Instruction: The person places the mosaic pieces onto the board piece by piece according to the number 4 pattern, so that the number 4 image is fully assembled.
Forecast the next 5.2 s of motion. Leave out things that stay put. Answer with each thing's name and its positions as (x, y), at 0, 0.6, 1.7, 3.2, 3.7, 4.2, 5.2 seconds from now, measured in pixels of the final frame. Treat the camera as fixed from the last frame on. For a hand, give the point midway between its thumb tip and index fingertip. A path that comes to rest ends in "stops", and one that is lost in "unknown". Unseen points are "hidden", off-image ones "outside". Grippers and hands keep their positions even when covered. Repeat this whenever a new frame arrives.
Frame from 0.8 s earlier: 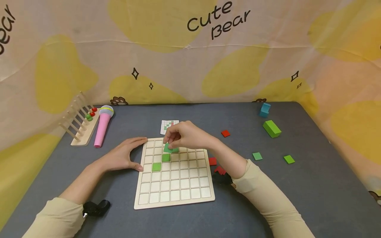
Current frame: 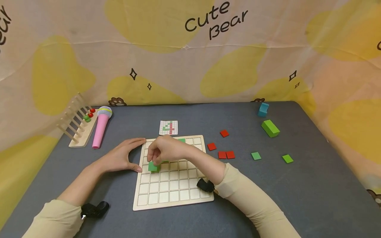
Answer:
green square tile: (153, 167) (155, 174) stops
right hand: (150, 164) (152, 171) (153, 175) (217, 141) (251, 141) (279, 151) (288, 159)

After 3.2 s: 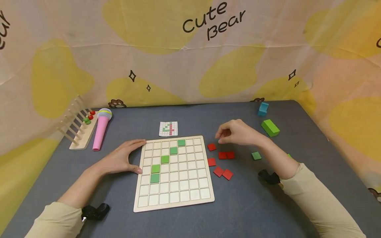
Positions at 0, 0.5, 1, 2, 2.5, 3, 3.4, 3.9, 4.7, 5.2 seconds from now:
lime green square tile: (289, 156) (289, 156) (289, 156) (289, 156) (287, 157) (286, 156) (269, 151) (240, 149) (196, 157) (172, 154)
right hand: (216, 142) (251, 141) (279, 151) (288, 158) (288, 159) (286, 156) (268, 151) (238, 150) (193, 157) (169, 155)

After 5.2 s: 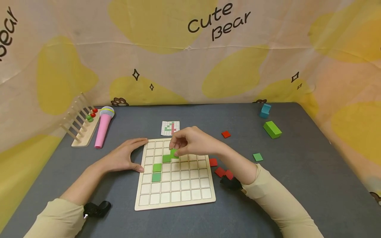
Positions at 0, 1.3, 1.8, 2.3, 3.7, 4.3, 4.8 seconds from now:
lime green square tile: (174, 153) (166, 175) stops
right hand: (171, 154) (162, 174) (163, 176) (163, 175) (230, 143) (254, 155) (257, 158)

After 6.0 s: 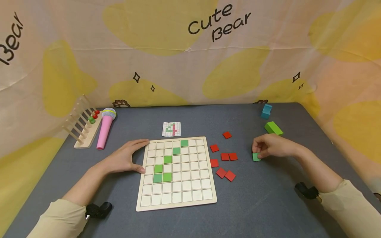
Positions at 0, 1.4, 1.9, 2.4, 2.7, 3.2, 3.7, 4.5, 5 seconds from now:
green square tile: (257, 157) (215, 159) (190, 160) (173, 159) (173, 167) (176, 175) stops
right hand: (255, 156) (213, 158) (189, 159) (171, 158) (171, 164) (175, 172) (175, 174) (175, 170) (194, 141)

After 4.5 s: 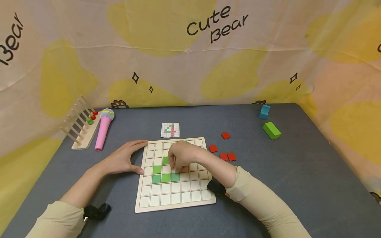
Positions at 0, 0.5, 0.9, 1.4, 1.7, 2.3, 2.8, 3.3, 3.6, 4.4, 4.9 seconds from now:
red square tile: (225, 136) (225, 136) (225, 136) (225, 136) (225, 136) (225, 135) (226, 135) (226, 135) (218, 134) (188, 140) (181, 144)
right hand: (173, 171) (192, 142) (207, 132) (217, 132) (221, 133) (222, 136) (223, 137) (223, 135) (215, 133) (186, 138) (179, 142)

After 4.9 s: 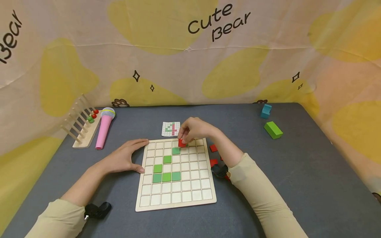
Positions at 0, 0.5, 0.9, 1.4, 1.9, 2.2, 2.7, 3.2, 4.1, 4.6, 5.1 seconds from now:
red square tile: (214, 148) (214, 148) (214, 148) (214, 148) (214, 148) (214, 148) (214, 148) (214, 148) (215, 147) (216, 145) (208, 142)
right hand: (180, 141) (182, 146) (182, 147) (182, 148) (192, 140) (204, 139) (211, 143) (211, 147) (214, 147) (213, 144) (206, 141)

